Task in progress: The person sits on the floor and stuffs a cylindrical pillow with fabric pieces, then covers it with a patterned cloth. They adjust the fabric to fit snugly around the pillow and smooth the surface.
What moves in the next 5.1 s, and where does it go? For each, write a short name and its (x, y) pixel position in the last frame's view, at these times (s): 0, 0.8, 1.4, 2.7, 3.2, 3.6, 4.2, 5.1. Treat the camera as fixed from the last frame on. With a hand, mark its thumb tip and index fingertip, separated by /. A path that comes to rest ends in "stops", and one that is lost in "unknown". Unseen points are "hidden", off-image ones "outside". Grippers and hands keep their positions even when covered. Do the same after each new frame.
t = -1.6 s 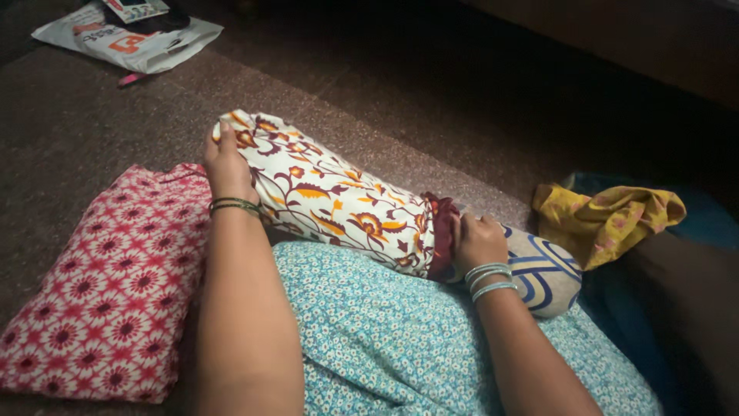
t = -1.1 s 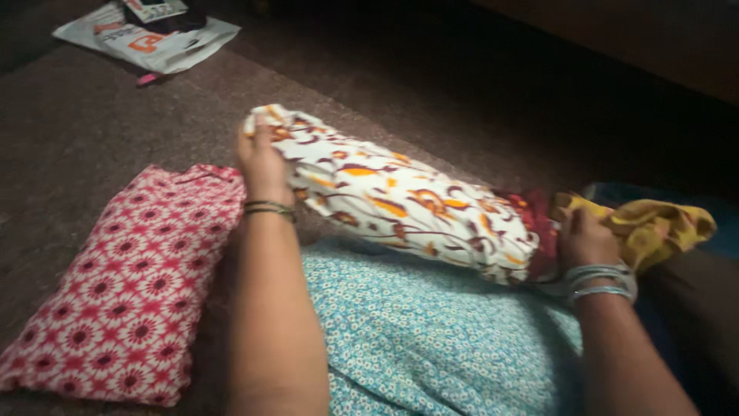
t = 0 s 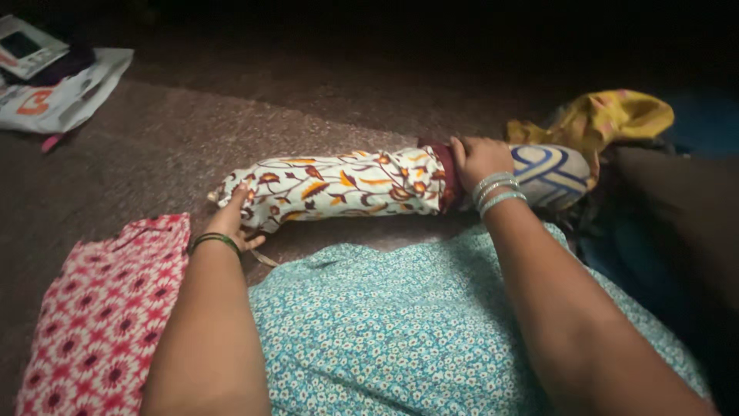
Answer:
white floral bolster cover with red border: (341, 185) (314, 177) (314, 215) (350, 236) (342, 212) (350, 181) (351, 167) (326, 211)
grey bolster pillow with blue loops: (537, 176) (546, 174) (530, 185) (544, 213) (535, 201) (547, 183) (551, 181) (537, 188)
left hand: (245, 184)/(245, 200) (167, 167)/(182, 153) (133, 176)/(140, 178) (223, 187)/(217, 202) (213, 173)/(184, 181) (312, 196)/(303, 237) (264, 170)/(264, 171) (267, 159)/(250, 151)
right hand: (452, 141)/(463, 150) (472, 142)/(477, 153) (464, 179)/(471, 180) (455, 174)/(470, 177) (504, 143)/(520, 148) (476, 221)/(471, 160) (478, 198)/(478, 148) (452, 167)/(456, 149)

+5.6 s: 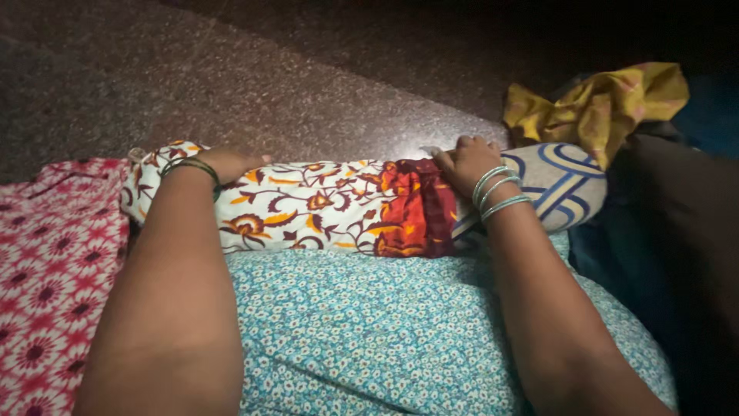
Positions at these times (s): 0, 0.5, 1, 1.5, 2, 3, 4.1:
white floral bolster cover with red border: (300, 208) (312, 199) (311, 181) (307, 172) (296, 141) (274, 123) (279, 169)
grey bolster pillow with blue loops: (533, 188) (539, 179) (547, 185) (553, 186) (538, 163) (521, 161) (518, 158)
left hand: (266, 163)/(246, 163) (251, 148)/(236, 152) (178, 104)/(175, 119) (159, 106)/(155, 118) (279, 194)/(235, 121) (135, 109)/(136, 105) (277, 112)/(256, 96)
right hand: (435, 153)/(450, 164) (451, 142)/(465, 154) (475, 130)/(494, 144) (505, 112)/(523, 126) (468, 180)/(471, 132) (461, 192)/(463, 133) (395, 129)/(407, 132)

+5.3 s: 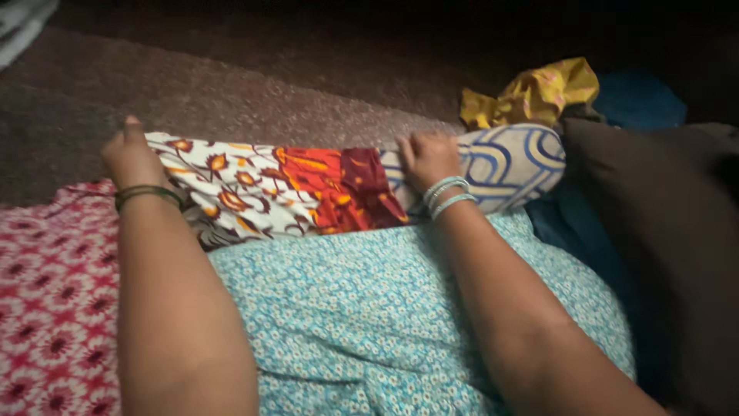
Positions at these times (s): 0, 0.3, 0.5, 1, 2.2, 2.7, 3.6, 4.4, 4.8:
white floral bolster cover with red border: (260, 191) (276, 207) (269, 203) (277, 187) (264, 164) (247, 175) (266, 202) (274, 198) (239, 168)
grey bolster pillow with blue loops: (479, 171) (476, 186) (470, 179) (470, 166) (471, 161) (457, 169) (462, 170) (479, 173) (469, 169)
left hand: (135, 121)/(153, 135) (153, 132)/(160, 140) (237, 173)/(197, 155) (259, 214)/(237, 170) (214, 167)/(217, 167) (164, 163)/(160, 155) (266, 160)/(261, 175) (271, 166)/(266, 176) (202, 120)/(188, 135)
right hand: (400, 142)/(413, 151) (399, 148)/(418, 160) (398, 171)/(405, 159) (404, 198)/(390, 158) (398, 201)/(381, 138) (413, 209)/(398, 157) (390, 143)/(402, 151) (416, 128)/(430, 139) (428, 109)/(437, 120)

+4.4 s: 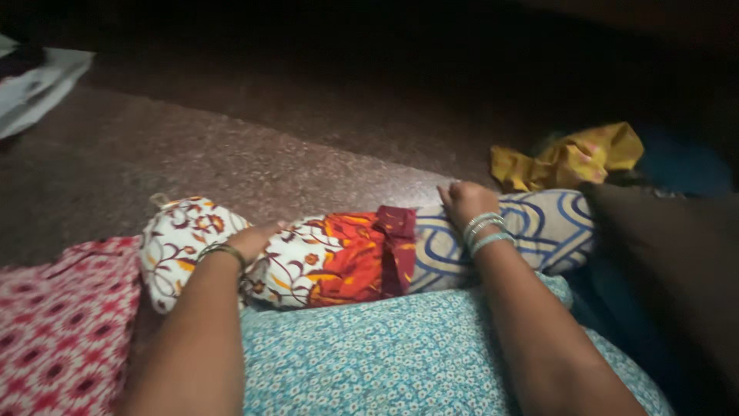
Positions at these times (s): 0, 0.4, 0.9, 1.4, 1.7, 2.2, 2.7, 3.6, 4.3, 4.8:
white floral bolster cover with red border: (286, 257) (252, 232) (251, 226) (251, 220) (231, 215) (234, 233) (229, 239) (218, 234) (302, 235) (569, 130)
grey bolster pillow with blue loops: (508, 239) (500, 234) (494, 224) (496, 227) (486, 225) (478, 233) (474, 234) (455, 228) (481, 243) (444, 275)
left hand: (284, 225)/(278, 232) (217, 186)/(201, 199) (280, 261)/(256, 193) (281, 232)/(268, 202) (223, 212)/(226, 203) (255, 212)/(244, 190) (289, 209)/(280, 218) (186, 184)/(186, 188) (379, 207)/(359, 218) (351, 244)/(342, 225)
right hand: (439, 189)/(453, 199) (453, 171)/(462, 181) (455, 191)/(464, 185) (402, 241)/(393, 198) (408, 251)/(396, 196) (420, 225)/(420, 206) (414, 207)/(423, 206) (447, 182)/(459, 192) (390, 273)/(401, 199) (564, 188)/(582, 170)

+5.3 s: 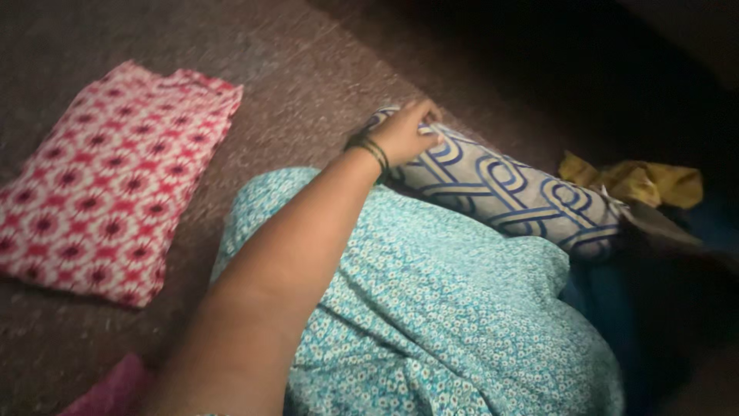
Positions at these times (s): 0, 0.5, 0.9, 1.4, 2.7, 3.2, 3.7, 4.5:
grey bolster pillow with blue loops: (491, 185) (493, 185) (530, 150) (538, 142) stops
pink flower-print pillowcase: (115, 183) (115, 183) (116, 181) (208, 125) (433, 240) (440, 233) (440, 224) (450, 205)
left hand: (442, 140)/(436, 119) (296, 119)/(282, 104) (213, 155)/(209, 124) (314, 94)/(314, 88) (383, 275)/(391, 265) (402, 214)/(397, 204) (389, 242)/(384, 220) (381, 159)/(396, 154)
right hand: (632, 209)/(662, 207) (415, 218)/(421, 202) (459, 192)/(495, 166) (457, 200)/(480, 180) (449, 233)/(437, 216) (430, 247)/(437, 238) (399, 247)/(407, 237) (443, 220)/(454, 207)

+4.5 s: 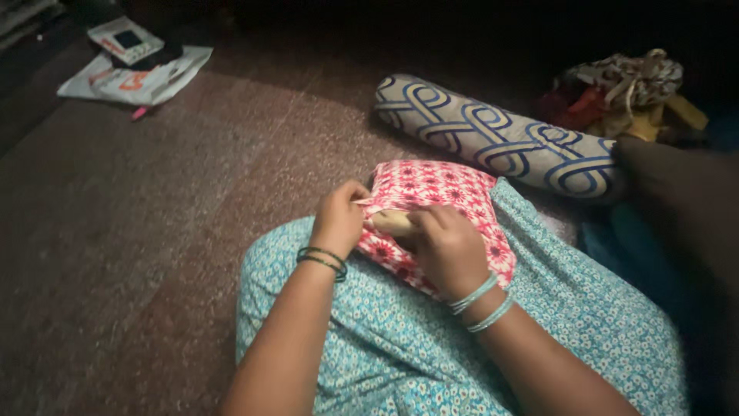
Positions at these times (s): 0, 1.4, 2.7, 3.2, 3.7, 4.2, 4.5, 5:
pink flower-print pillowcase: (436, 222) (421, 157) (413, 167) (416, 169) (409, 174) (405, 176) (412, 180) (424, 179)
small tan pillow: (394, 222) (409, 181) (382, 197) (385, 205) (390, 211) (400, 232) (413, 243) (445, 258)
left hand: (354, 202)/(365, 194) (370, 174)/(377, 147) (457, 210)/(435, 185) (457, 208)/(435, 198) (449, 208)/(433, 209) (456, 277)/(456, 216) (454, 269)/(458, 259) (411, 220)/(402, 196)
right hand: (409, 233)/(411, 219) (435, 225)/(447, 173) (481, 207)/(502, 182) (470, 209)/(478, 188) (469, 209)/(480, 193) (464, 223)/(461, 208) (471, 211)/(478, 207) (481, 210)/(489, 202)

